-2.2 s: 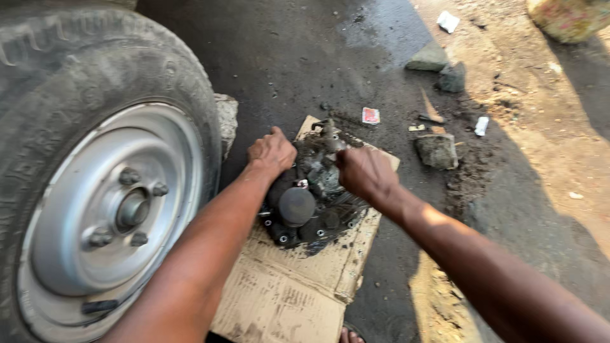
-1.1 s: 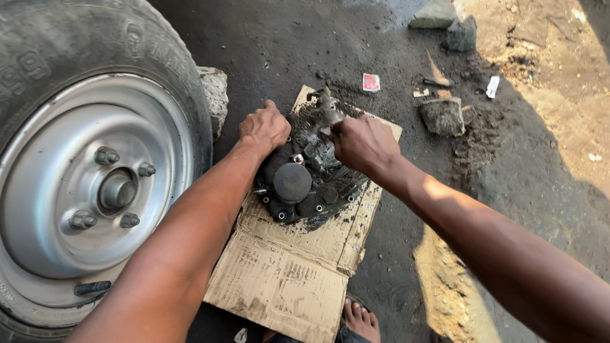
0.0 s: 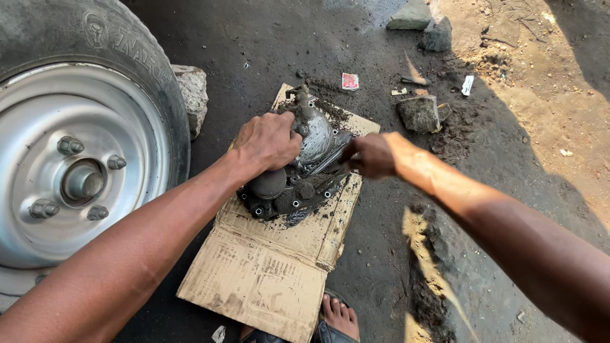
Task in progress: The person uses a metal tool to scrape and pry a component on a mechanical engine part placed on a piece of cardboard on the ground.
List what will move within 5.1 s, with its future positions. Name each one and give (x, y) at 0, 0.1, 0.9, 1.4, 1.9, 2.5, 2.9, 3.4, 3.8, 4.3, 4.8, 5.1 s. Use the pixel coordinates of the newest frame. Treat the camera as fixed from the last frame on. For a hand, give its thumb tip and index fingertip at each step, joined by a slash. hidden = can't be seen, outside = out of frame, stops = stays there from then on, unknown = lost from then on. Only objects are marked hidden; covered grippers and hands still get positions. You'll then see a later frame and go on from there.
flat metal scraper blade: (337, 163) (359, 140) (337, 154) (364, 147) (387, 141) (389, 125) (388, 124) (347, 151) (351, 143) (359, 156) (368, 172) (379, 185)
purple cloth: hidden hidden hidden hidden hidden hidden hidden hidden hidden hidden (297, 140) (319, 122)
left hand: (292, 133)/(283, 135) (290, 134)/(280, 136) (294, 133)/(285, 133) (293, 131)/(283, 131) (290, 130)/(284, 133) (288, 130)/(282, 133) (287, 130)/(280, 133) (289, 134)/(279, 134) (289, 133)/(281, 135) (292, 130)/(283, 127) (304, 93)/(298, 105) (325, 105)/(318, 112)
right hand: (355, 162)/(341, 160) (368, 144)/(361, 146) (340, 157)/(354, 151) (348, 141)/(362, 143) (384, 145)/(388, 146) (392, 137)/(392, 127) (399, 140)/(391, 132) (365, 139)/(370, 139) (353, 130)/(364, 124) (392, 124)/(412, 123) (363, 155)/(367, 139) (319, 133)/(315, 129)

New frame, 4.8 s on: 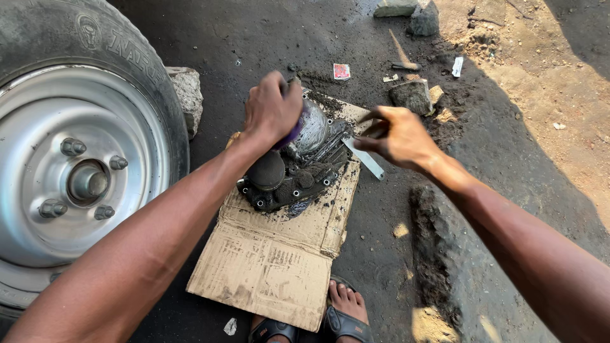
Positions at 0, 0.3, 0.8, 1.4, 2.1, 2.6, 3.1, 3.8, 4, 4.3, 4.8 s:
flat metal scraper blade: (364, 158) (375, 170) (362, 156) (347, 153) (351, 140) (351, 138) (357, 144) (344, 136) (334, 146) (344, 137) (345, 144)
purple cloth: (294, 131) (314, 113) (294, 119) hidden hidden hidden hidden hidden hidden hidden hidden
left hand: (297, 84)/(293, 97) (318, 95)/(312, 103) (306, 118)/(282, 136) (298, 134)/(296, 118) (297, 137)/(295, 120) (296, 136)/(292, 122) (297, 136)/(295, 120) (299, 135)/(296, 119) (296, 138)/(297, 118) (296, 139)/(295, 119) (290, 141)/(292, 127)
right hand: (358, 142)/(362, 127) (314, 122)/(310, 119) (357, 160)/(363, 139) (351, 151)/(353, 153) (357, 134)/(345, 142) (374, 134)/(345, 123) (374, 148)/(376, 147) (365, 145)/(349, 138) (361, 142)/(334, 138) (377, 136)/(362, 129) (384, 129)/(380, 133)

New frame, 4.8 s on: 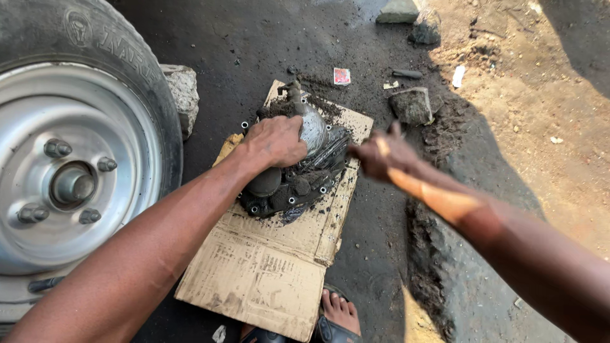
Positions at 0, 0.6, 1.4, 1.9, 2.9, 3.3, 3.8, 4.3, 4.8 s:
flat metal scraper blade: (345, 152) (346, 170) (341, 172) (335, 163) (314, 173) (305, 171) (310, 171) (315, 172) (309, 188)
left hand: (289, 147)/(292, 133) (290, 146)/(292, 132) (288, 147)/(291, 126) (298, 142)/(295, 123) (299, 136)/(299, 129) stops
right hand: (385, 138)/(380, 141) (386, 147)/(382, 147) (372, 161)/(381, 173) (327, 167)/(368, 160) (314, 175)/(325, 185) (303, 171)/(333, 161) (296, 182)/(330, 179) (307, 174)/(327, 170) (306, 180)/(338, 177)

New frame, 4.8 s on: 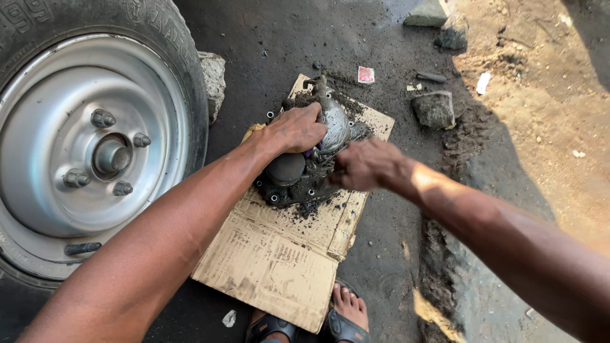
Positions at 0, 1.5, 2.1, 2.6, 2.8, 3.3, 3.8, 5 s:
flat metal scraper blade: (328, 183) (375, 147) (380, 141) (360, 161) (353, 154) (359, 159) (379, 136) (379, 143)
right hand: (326, 175)/(357, 175) (394, 144)/(374, 149) (398, 150)/(400, 155) (383, 158)/(391, 163) (372, 151)/(387, 151) (365, 140)/(375, 140) (392, 133)/(411, 144) (389, 147)/(403, 154)

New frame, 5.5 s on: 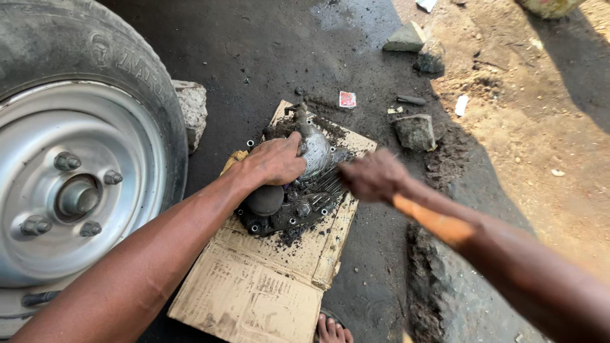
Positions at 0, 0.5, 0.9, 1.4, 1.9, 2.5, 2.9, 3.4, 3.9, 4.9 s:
flat metal scraper blade: (336, 171) (343, 168) (311, 180) (314, 188) (321, 187) (337, 186) (321, 179) (317, 173) (307, 181) hidden
right hand: (359, 164)/(370, 171) (348, 175)/(364, 178) (322, 180)/(348, 181) (328, 182)/(347, 184) (325, 183)/(348, 181) (340, 181)/(367, 180) (321, 182)/(346, 185) (318, 176)/(350, 177) (305, 183)/(335, 183) (317, 175)/(326, 184)

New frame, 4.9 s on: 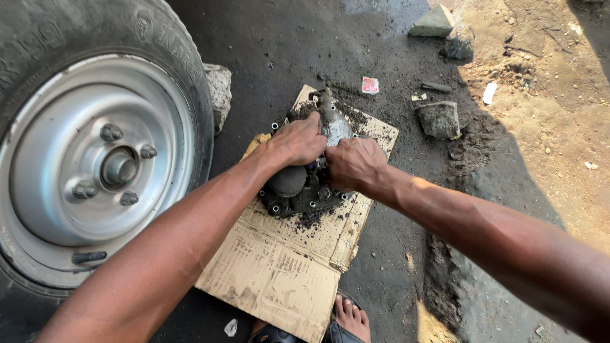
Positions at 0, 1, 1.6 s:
flat metal scraper blade: hidden (344, 169) (345, 153)
right hand: (339, 162)/(346, 171) (350, 168)/(375, 167) (345, 156)/(369, 160)

